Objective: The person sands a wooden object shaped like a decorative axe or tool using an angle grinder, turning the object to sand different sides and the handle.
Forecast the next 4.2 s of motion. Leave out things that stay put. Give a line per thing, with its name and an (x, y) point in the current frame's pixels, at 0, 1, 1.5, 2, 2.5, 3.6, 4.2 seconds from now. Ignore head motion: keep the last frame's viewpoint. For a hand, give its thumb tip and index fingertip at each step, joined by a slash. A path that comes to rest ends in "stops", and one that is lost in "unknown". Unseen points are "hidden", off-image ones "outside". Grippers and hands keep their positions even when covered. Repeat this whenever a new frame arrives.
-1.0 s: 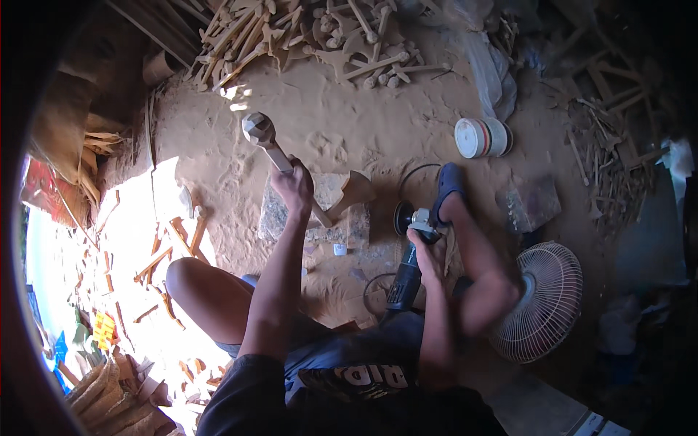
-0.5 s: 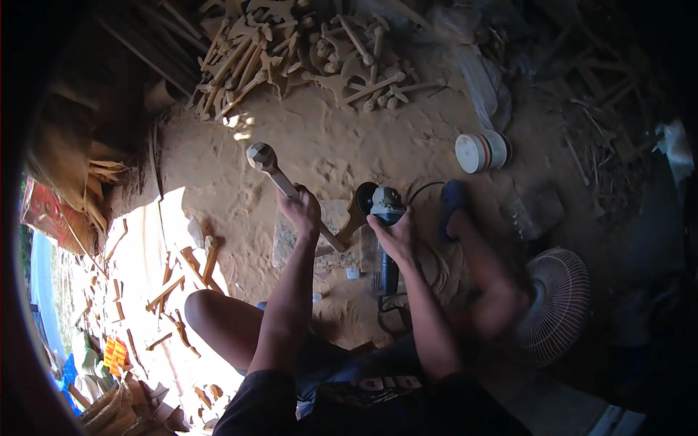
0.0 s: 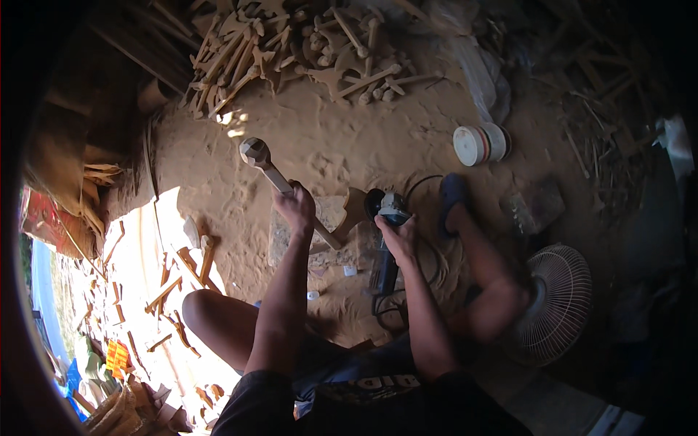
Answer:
carved wooden axe: (314, 221) (314, 219) (282, 214) (250, 195) (286, 245) (313, 251) (314, 263)
blue angle grinder: (389, 234) (388, 235) (423, 251) (416, 262) (419, 265) (352, 238) (340, 242)
left hand: (293, 182)/(290, 185) (296, 182)/(294, 184) (237, 194)/(238, 205) (165, 231)/(179, 242) (246, 203)/(250, 216) (297, 204)/(298, 210) (293, 205)/(294, 211)
right hand: (374, 215)/(397, 209) (373, 215)/(399, 210) (420, 232)/(441, 227) (412, 242)/(434, 226) (430, 243)/(415, 238) (354, 249)/(351, 215) (347, 249)/(339, 223)

